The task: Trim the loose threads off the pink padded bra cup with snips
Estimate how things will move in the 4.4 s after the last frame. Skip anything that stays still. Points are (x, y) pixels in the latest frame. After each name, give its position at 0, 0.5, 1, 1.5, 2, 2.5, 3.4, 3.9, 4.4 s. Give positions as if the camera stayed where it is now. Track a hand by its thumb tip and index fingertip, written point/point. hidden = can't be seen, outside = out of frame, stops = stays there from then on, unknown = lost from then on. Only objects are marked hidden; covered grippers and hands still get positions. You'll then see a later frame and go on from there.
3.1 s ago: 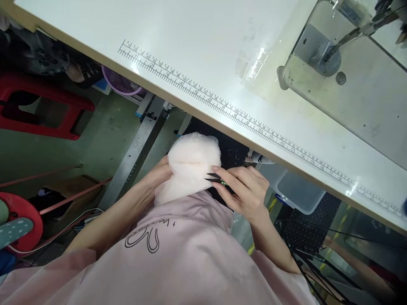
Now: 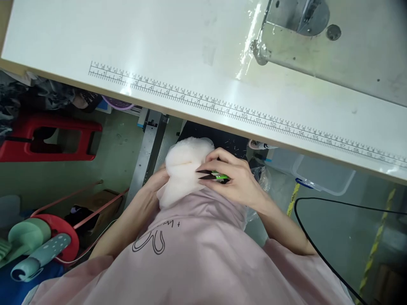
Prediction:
green and black thread snips: (215, 176) (213, 172) (212, 175) (205, 171) (213, 157) (208, 171) (215, 162) (221, 152) (226, 158)
right hand: (202, 178)/(198, 172) (204, 171)/(199, 173) (199, 175)/(196, 171) (199, 170)/(194, 167) (198, 159)/(205, 168) (193, 181)/(197, 168) (198, 171)/(204, 170) (208, 153)/(206, 155) (215, 164)/(211, 161)

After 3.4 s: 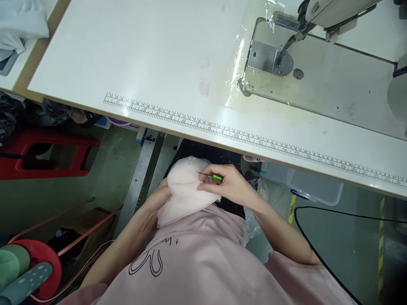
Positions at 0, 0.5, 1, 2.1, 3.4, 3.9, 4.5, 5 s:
green and black thread snips: (213, 176) (218, 167) (223, 172) (218, 178) (224, 176) (230, 178) (213, 187) (220, 174)
left hand: (189, 193)/(189, 179) (191, 192)/(189, 179) (186, 192)/(179, 178) (189, 197)/(190, 180) unknown
right hand: (197, 185)/(203, 184) (206, 168)/(204, 170) (212, 177)/(209, 175) (211, 178)/(214, 178) (214, 173)/(213, 174) (220, 172)/(220, 173) (202, 187)/(198, 188) (203, 175)/(207, 180)

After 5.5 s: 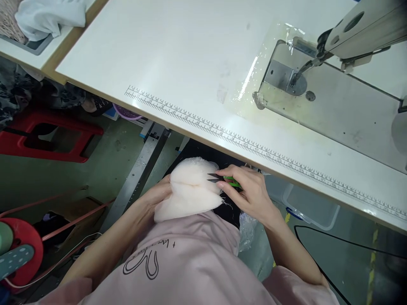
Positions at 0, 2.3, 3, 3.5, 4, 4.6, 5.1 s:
pale pink fabric bra cup: (192, 189) (174, 181) (176, 179) (180, 179) (183, 180) (187, 184) (190, 186)
green and black thread snips: (225, 180) (219, 190) (222, 190) (219, 190) (233, 185) (218, 195) (223, 174)
left hand: (191, 193)/(193, 177) (172, 175)/(174, 178) (179, 175)/(182, 178) unknown
right hand: (219, 181)/(217, 176) (212, 188)/(208, 185) (214, 186)/(210, 185) (211, 188)/(206, 185) (220, 184)/(220, 177) (211, 189)/(200, 191) (210, 170)/(211, 175)

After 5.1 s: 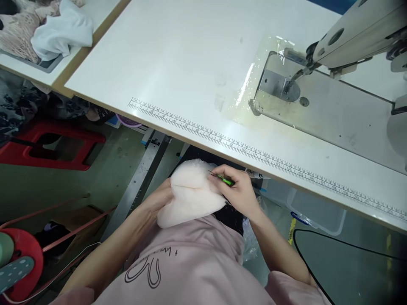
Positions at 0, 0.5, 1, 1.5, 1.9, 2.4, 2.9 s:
green and black thread snips: (223, 179) (221, 186) stops
right hand: (211, 176)/(211, 181) (212, 184)/(214, 188) (211, 183)/(213, 189) (212, 189)/(216, 184) stops

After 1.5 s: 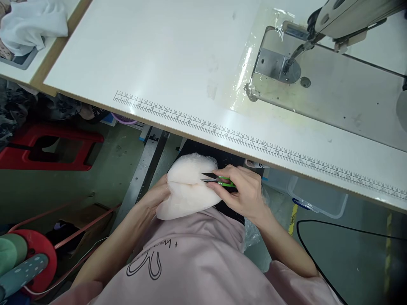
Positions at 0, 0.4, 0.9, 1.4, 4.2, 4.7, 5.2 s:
green and black thread snips: (219, 180) (217, 180) (218, 180) (218, 179) (220, 179) (272, 181) (208, 198)
right hand: (209, 181)/(213, 176) (207, 181)/(211, 176) (208, 180)/(213, 177) (208, 181)/(213, 177) (210, 177)/(210, 180) (268, 175)/(253, 170) (194, 192)/(193, 189)

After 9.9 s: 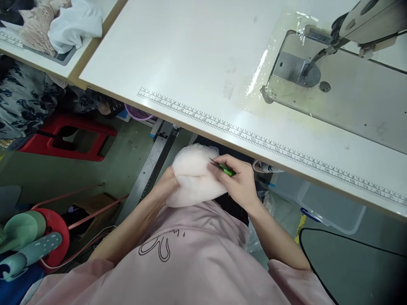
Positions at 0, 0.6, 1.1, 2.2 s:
right hand: (211, 165)/(211, 167) (217, 174)/(217, 173) (214, 171)/(212, 172) (211, 173)/(211, 170)

